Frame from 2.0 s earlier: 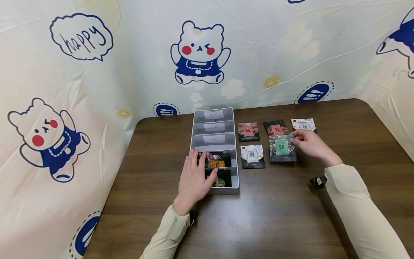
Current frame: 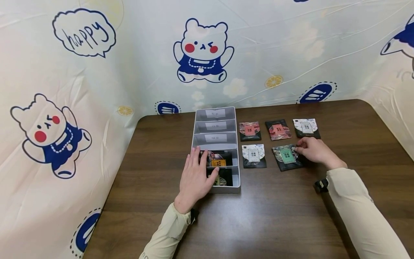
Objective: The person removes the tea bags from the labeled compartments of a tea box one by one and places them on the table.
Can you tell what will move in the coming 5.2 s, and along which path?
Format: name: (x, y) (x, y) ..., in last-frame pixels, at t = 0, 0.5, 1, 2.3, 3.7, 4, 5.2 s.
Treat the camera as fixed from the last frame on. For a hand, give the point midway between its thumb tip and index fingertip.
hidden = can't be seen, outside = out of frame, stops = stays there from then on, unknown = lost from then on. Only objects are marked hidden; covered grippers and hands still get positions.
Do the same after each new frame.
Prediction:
right hand: (291, 148) (289, 146) (273, 141) (224, 155) (221, 160) (221, 160) (225, 147)

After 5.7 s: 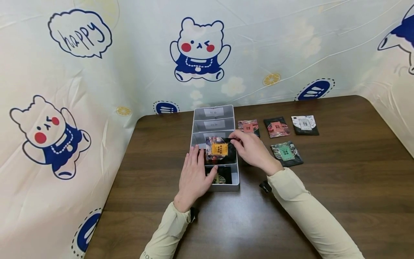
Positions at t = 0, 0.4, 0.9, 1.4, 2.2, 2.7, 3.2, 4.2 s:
orange-label tea bag: (220, 150) (224, 145) (233, 143) (250, 143) (282, 142) (300, 143) (314, 146) (317, 149)
right hand: (224, 140) (229, 135) (238, 134) (255, 133) (288, 132) (305, 132) (319, 134) (323, 139)

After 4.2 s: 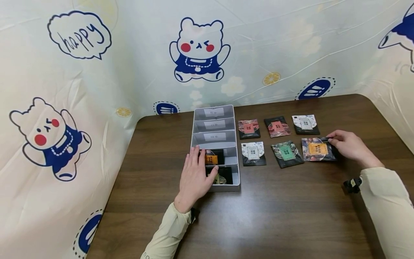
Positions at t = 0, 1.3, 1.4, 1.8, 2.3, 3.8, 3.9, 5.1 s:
right hand: (324, 138) (322, 139) (321, 139) (315, 136) (290, 132) (215, 153) (215, 152) (212, 158)

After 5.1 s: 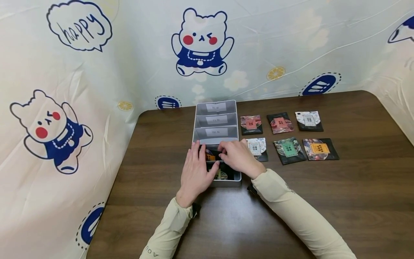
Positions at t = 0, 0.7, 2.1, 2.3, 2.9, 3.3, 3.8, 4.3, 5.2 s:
orange-label tea bag: (212, 155) (212, 155) (216, 152) (216, 152) (220, 149) (223, 146) (229, 143) (238, 142) (257, 144)
right hand: (213, 154) (214, 155) (218, 146) (219, 145) (224, 140) (228, 136) (235, 134) (245, 133) (264, 135)

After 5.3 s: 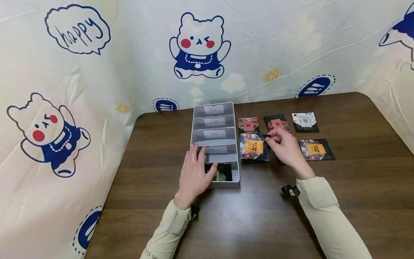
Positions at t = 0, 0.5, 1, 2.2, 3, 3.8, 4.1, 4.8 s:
orange-label tea bag: (255, 147) (255, 157) (256, 166) (256, 178) (257, 179) (257, 179) (263, 176) (263, 176)
right hand: (262, 138) (261, 149) (261, 157) (261, 169) (261, 168) (262, 168) (262, 167) (241, 155)

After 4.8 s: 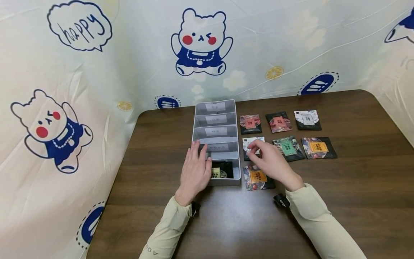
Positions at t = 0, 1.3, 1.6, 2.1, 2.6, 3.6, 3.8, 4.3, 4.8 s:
right hand: (242, 153) (219, 164) (219, 165) (218, 165) (216, 167) (213, 171) (213, 171) (213, 171) (216, 169)

